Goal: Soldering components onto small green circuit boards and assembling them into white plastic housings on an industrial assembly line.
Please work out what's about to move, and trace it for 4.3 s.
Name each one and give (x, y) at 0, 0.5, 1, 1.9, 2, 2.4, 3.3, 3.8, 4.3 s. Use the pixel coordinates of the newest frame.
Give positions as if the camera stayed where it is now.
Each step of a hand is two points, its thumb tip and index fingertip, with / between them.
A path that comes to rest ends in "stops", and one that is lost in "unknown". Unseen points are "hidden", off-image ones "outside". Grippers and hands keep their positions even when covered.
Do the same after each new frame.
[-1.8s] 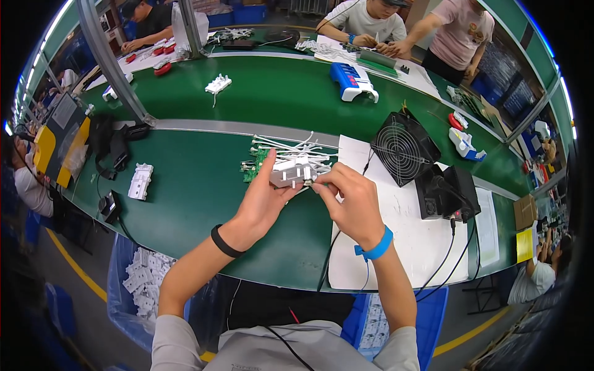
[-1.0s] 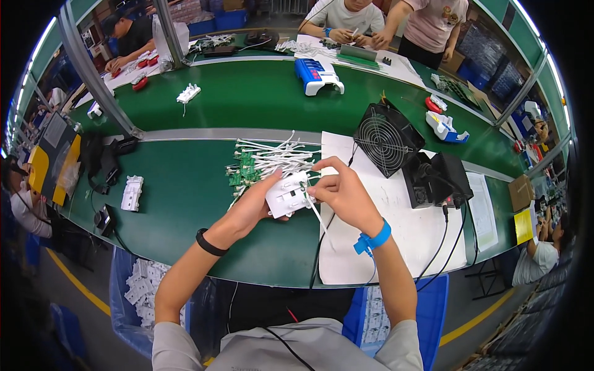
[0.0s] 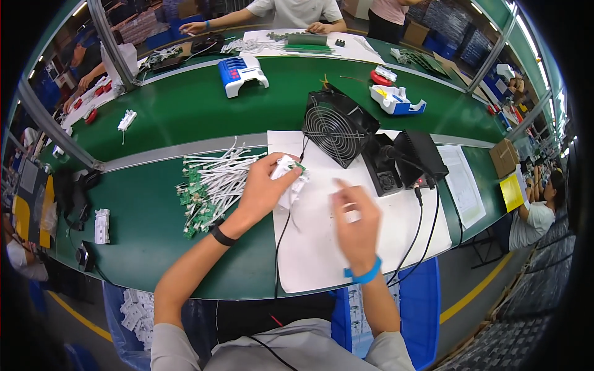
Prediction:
white plastic housing: (291, 182) (313, 199) (320, 174) (314, 178) (313, 180) (308, 182) (305, 181) stops
green circuit board with white cable: (299, 168) (323, 193) (325, 174) (319, 172) (318, 176) (316, 180) stops
black soldering iron: (408, 161) (414, 162) (402, 163) (429, 171) (431, 185) (370, 186) (365, 184) (366, 191) (365, 191)
left hand: (299, 171)/(296, 162) (324, 194)/(319, 180) (325, 176)/(323, 159) (316, 188)/(315, 160) (313, 190)/(314, 163) (307, 196)/(314, 174) unknown
right hand: (339, 195)/(339, 184) (398, 154)/(401, 156) (387, 152)/(395, 157) (427, 158)/(429, 163) (435, 175)/(434, 179) (367, 182)/(370, 183) (361, 180)/(364, 184) (360, 188)/(365, 191) (351, 191)/(356, 193)

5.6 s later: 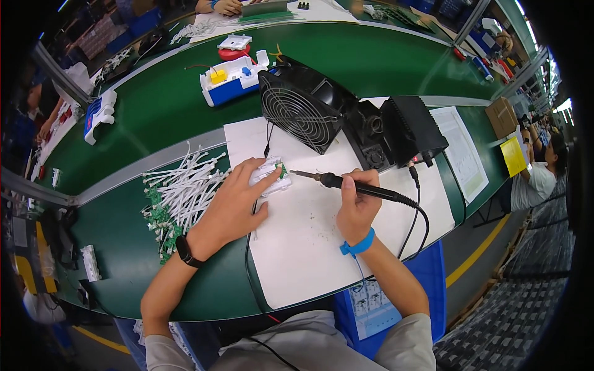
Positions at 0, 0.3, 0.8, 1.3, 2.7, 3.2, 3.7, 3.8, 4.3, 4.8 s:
white plastic housing: (272, 176) (286, 178) (280, 181) (277, 181) (274, 181) (277, 180) (273, 182) (272, 183) (178, 104) (98, 148)
green circuit board with white cable: (281, 170) (294, 163) (294, 163) (295, 162) (294, 163) (295, 163) (295, 163) (294, 163) hidden hidden
black soldering iron: (353, 185) (349, 187) (343, 188) (346, 187) (356, 186) (413, 174) (409, 131) (407, 129) (401, 130) (401, 130)
left hand: (263, 199)/(280, 171) (288, 205)/(288, 181) (293, 205)/(287, 182) (294, 204)/(287, 183) (292, 202)/(287, 183) (292, 203)/(286, 184) (295, 201)/(289, 183) (294, 202)/(288, 182) (205, 105)/(175, 83) (102, 244)/(81, 226)
right hand: (340, 176)/(346, 180) (334, 180)/(346, 179) (327, 180)/(338, 181) (329, 176)/(340, 180) (347, 171)/(355, 183) (420, 165)/(418, 177) (389, 115)/(390, 123) (387, 116)/(389, 120) (322, 188)/(320, 188) (169, 232)/(168, 225)

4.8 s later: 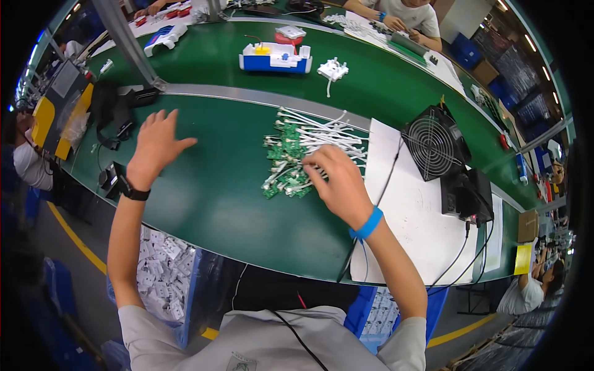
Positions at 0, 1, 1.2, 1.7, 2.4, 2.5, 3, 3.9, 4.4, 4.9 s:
black soldering iron: (471, 192) (471, 192) (471, 192) (471, 192) (471, 192) (471, 192) (471, 192) (477, 200) (485, 224) (444, 210)
white plastic housing: (159, 148) (200, 138) (241, 151) (286, 183) (312, 200) (327, 189) (360, 158) (400, 177) stops
green circuit board with white cable: hidden (362, 122) (325, 158) (324, 180) (331, 200) (346, 190) (376, 158) (408, 175) (411, 176) (407, 182)
left hand: (191, 139)/(175, 108) (190, 135)/(194, 110) (244, 151)/(233, 103) (315, 194)/(283, 164) (336, 218)/(314, 184) (333, 217)/(322, 161) (370, 161)/(371, 143) (404, 172)/(406, 157) (404, 181)/(407, 156) (389, 189)/(407, 176)
right hand: (310, 170)/(311, 164) (369, 124)/(368, 120) (332, 155)/(330, 149) (330, 184)/(323, 192) (338, 197)/(327, 187) (350, 193)/(344, 182) (390, 184)/(388, 178) (469, 184)/(469, 185) (484, 216)/(486, 220) (442, 201)/(446, 204)

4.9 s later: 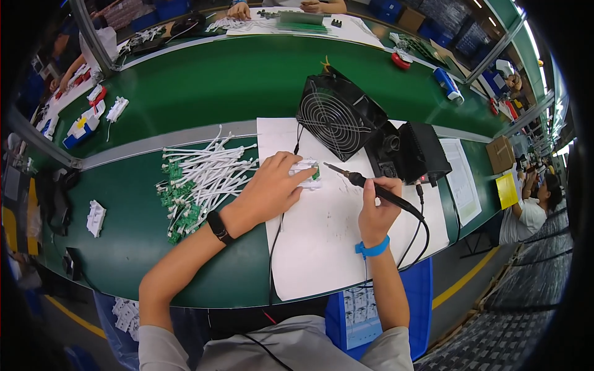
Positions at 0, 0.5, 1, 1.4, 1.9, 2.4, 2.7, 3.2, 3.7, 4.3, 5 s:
green circuit board with white cable: (315, 173) (314, 172) (313, 172) (310, 172) (310, 173) (310, 173) (309, 174) (309, 174) (309, 175) (321, 162) (322, 160)
left hand: (296, 189)/(312, 166) (296, 189)/(312, 170) (291, 185)/(310, 169) (288, 184)/(308, 172) (287, 183)/(309, 171) (288, 184)/(309, 171) (286, 182)/(308, 172) (284, 182)/(308, 171) (284, 183)/(307, 171) (316, 190)/(317, 166) (311, 196)/(310, 177)
right hand: (366, 179)/(374, 180) (358, 179)/(366, 179) (362, 183)/(370, 188) (357, 183)/(362, 183) (361, 178)/(365, 180) (364, 178)/(368, 181) (361, 183)/(367, 186) (355, 187)/(363, 191) (358, 187)/(365, 190) (371, 185)/(377, 188) (349, 184)/(357, 185)

